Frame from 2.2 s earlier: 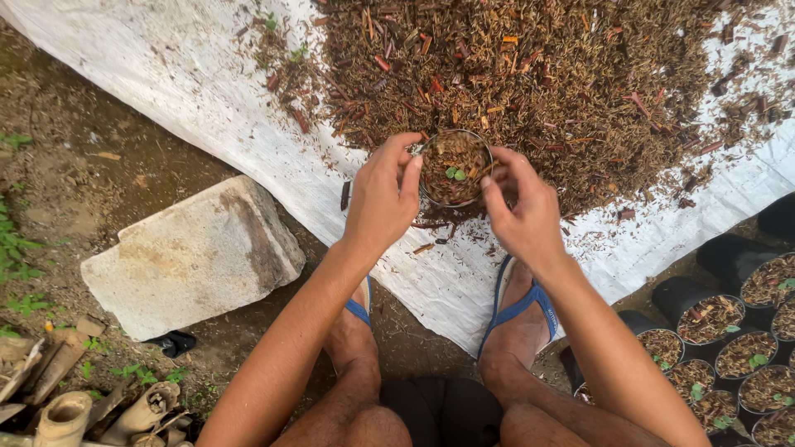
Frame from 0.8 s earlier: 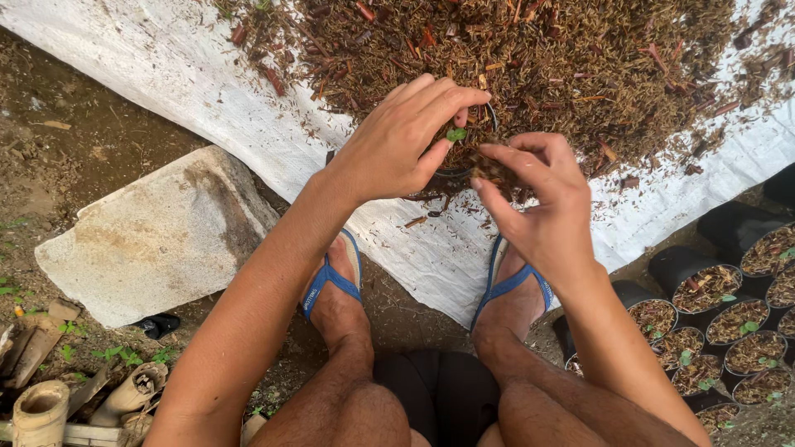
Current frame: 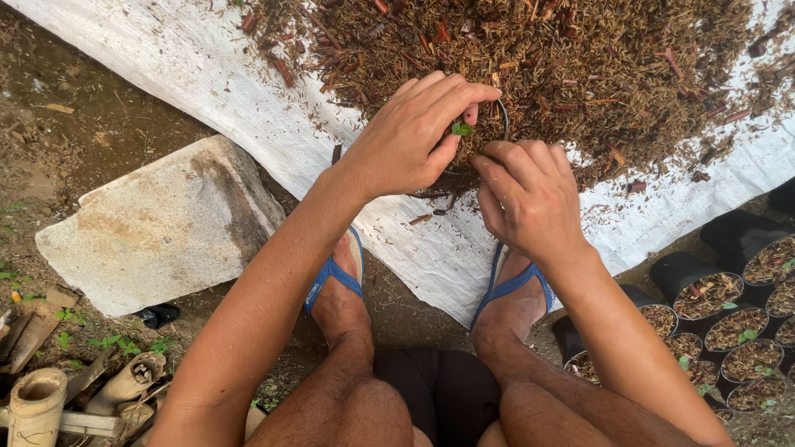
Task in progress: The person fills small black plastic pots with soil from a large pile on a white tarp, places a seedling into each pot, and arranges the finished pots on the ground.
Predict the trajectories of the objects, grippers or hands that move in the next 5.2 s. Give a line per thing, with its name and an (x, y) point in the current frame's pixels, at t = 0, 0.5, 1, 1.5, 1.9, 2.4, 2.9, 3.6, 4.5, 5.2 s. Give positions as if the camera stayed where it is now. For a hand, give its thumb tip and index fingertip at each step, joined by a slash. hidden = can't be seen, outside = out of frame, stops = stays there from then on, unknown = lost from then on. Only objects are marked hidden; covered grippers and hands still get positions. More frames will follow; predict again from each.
small black pot with soil and seedling: (468, 132) (468, 132) (468, 132) (468, 132) (468, 132) (468, 132) (468, 130) (456, 121) (459, 129) (462, 125)
left hand: (452, 137)/(494, 98) (448, 140)/(495, 95) (437, 161)/(406, 88) (443, 131)/(430, 92) (450, 130)/(433, 96) (449, 129)/(430, 95) (457, 160)/(428, 104) (422, 122)/(416, 74) (427, 120)/(440, 83) (475, 144)/(471, 92)
right hand: (489, 185)/(478, 160) (491, 189)/(473, 160) (486, 192)/(473, 166) (490, 160)/(486, 138) (499, 136)/(490, 120) (512, 145)/(490, 121) (510, 167)/(499, 145) (500, 151)/(504, 137) (547, 131)/(554, 101) (563, 127)/(577, 99)

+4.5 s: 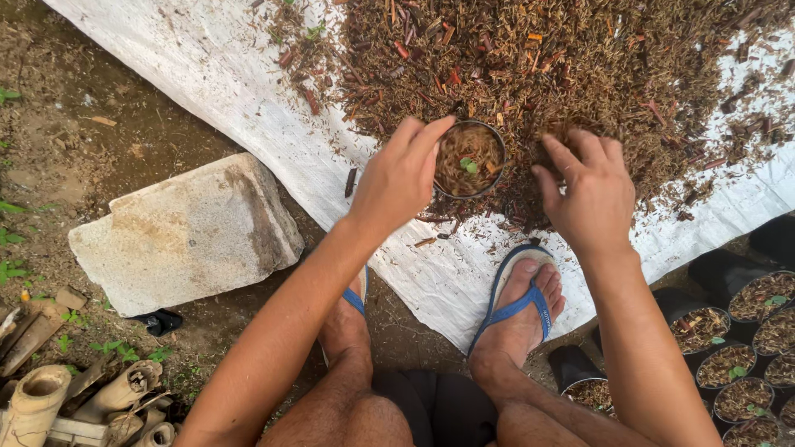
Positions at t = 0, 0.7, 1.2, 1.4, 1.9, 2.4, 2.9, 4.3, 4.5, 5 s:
left hand: (437, 149)/(451, 118) (480, 172)/(479, 126) (466, 164)/(472, 124) (465, 165)/(471, 126) (466, 171)/(464, 128) (457, 194)/(425, 146) (455, 188)/(425, 143) (439, 181)/(422, 133) (440, 180)/(415, 127) (477, 172)/(474, 115)
right hand: (545, 166)/(552, 140) (559, 163)/(572, 139) (498, 173)/(504, 148) (496, 174)/(506, 153) (500, 166)/(505, 142) (502, 211)/(487, 183) (494, 212)/(480, 186) (483, 209)/(475, 188) (481, 213)/(472, 193) (494, 185)/(492, 158)

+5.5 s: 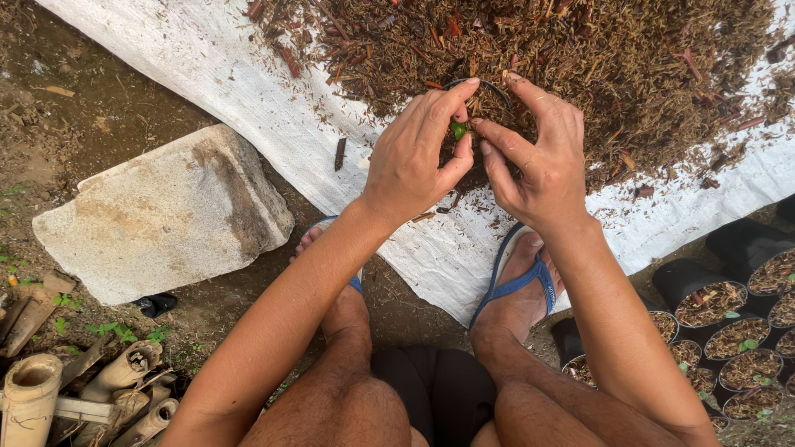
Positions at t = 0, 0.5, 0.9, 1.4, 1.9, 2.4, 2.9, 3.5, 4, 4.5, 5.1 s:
small black pot with soil and seedling: (470, 122) (470, 122) (470, 122) (470, 122) (470, 122) (470, 122) (485, 103) (620, 44) (615, 41) (550, 93) (522, 42)
left hand: (465, 136)/(469, 79) (463, 140)/(467, 80) (447, 143)/(439, 94) (433, 129)/(427, 89) (430, 125)/(446, 92) (420, 132)/(413, 80) (436, 115)/(437, 70) (520, 100)/(511, 0) (518, 119)/outside (489, 159)/(461, 27) (465, 75)/(494, 27)
right hand: (487, 148)/(482, 123) (482, 154)/(477, 131) (492, 161)/(488, 136) (505, 123)/(500, 101) (489, 105)/(477, 87) (517, 118)/(516, 83) (533, 98)/(523, 63) (759, 43)/outside (605, 143)/outside (547, 170)/outside (615, 50)/(572, 36)

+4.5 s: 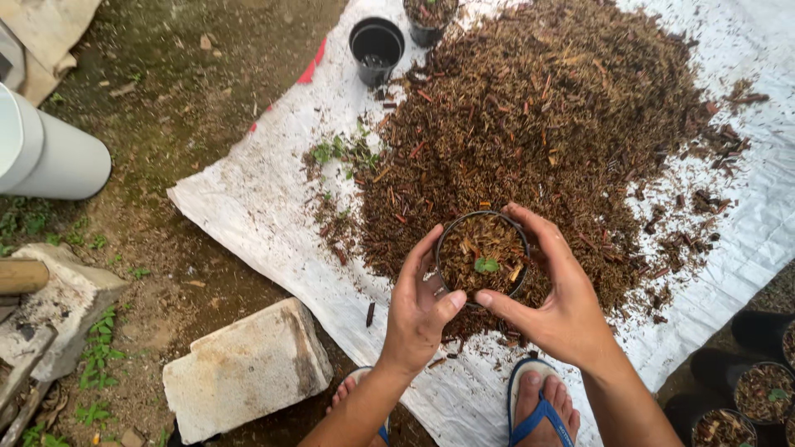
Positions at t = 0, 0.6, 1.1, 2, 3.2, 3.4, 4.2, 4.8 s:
small black pot with soil and seedling: (482, 257) (479, 234) (473, 252) (493, 267) (431, 245) (433, 244) (514, 297) outside
left hand: (456, 292)/(436, 231) (442, 253)/(459, 228) (411, 261)/(436, 210) (451, 287)/(457, 248) (383, 262)/(410, 239) (385, 260)/(411, 242) (472, 302)/(471, 266) (413, 285)/(425, 263)
right hand: (484, 293)/(515, 204) (538, 234)/(515, 228) (520, 261)/(482, 258) (538, 274)/(532, 215) (489, 274)/(514, 223) (498, 280)/(530, 234) (538, 311)/(541, 325) outside/(751, 432)

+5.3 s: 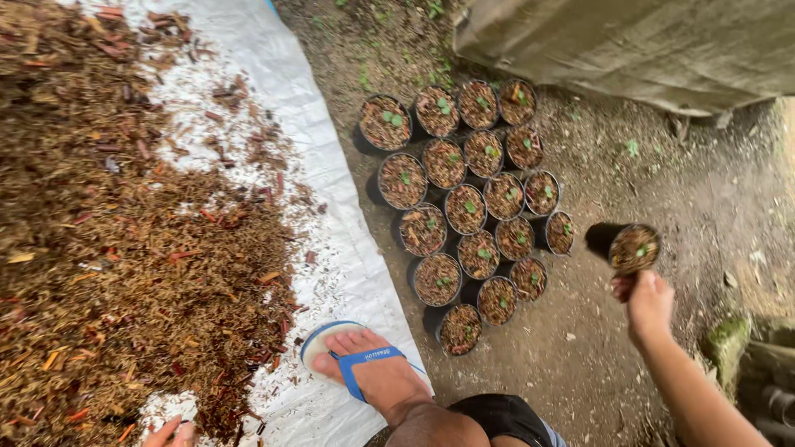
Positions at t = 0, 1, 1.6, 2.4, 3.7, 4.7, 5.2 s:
small black pot with soil and seedling: (627, 247) (567, 275) stops
left hand: (203, 407)/(189, 392) (211, 411)/(201, 399) (222, 406)/(214, 390) (233, 429)/(218, 412) (245, 431)/(234, 410) (242, 427)/(233, 407) (237, 418)/(223, 405)
right hand: (641, 269)/(622, 274) (570, 291)/(552, 295) (577, 305)/(552, 310) (286, 407)/(283, 397) (263, 414)/(226, 395) (265, 411)/(228, 394) (254, 410)/(219, 393)

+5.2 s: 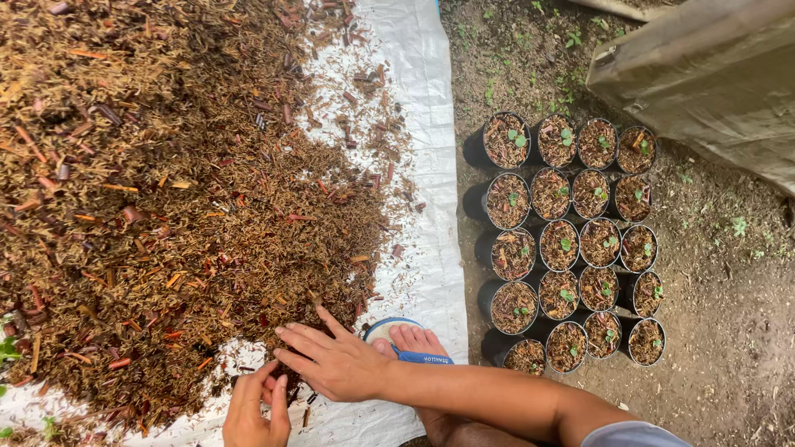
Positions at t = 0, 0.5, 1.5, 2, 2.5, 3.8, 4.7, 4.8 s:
left hand: (282, 380)/(273, 365) (262, 384)/(245, 368) (258, 310)/(201, 301) (234, 286)/(193, 280) (206, 249)/(168, 224) (190, 222)/(174, 199) outside outside
right hand: (305, 378)/(280, 353) (293, 365)/(279, 361) (320, 288)/(298, 226) (320, 213)/(312, 184) (260, 174)/(272, 139) (243, 184)/(226, 158) (101, 309)/(31, 300) (114, 310)/(44, 283)

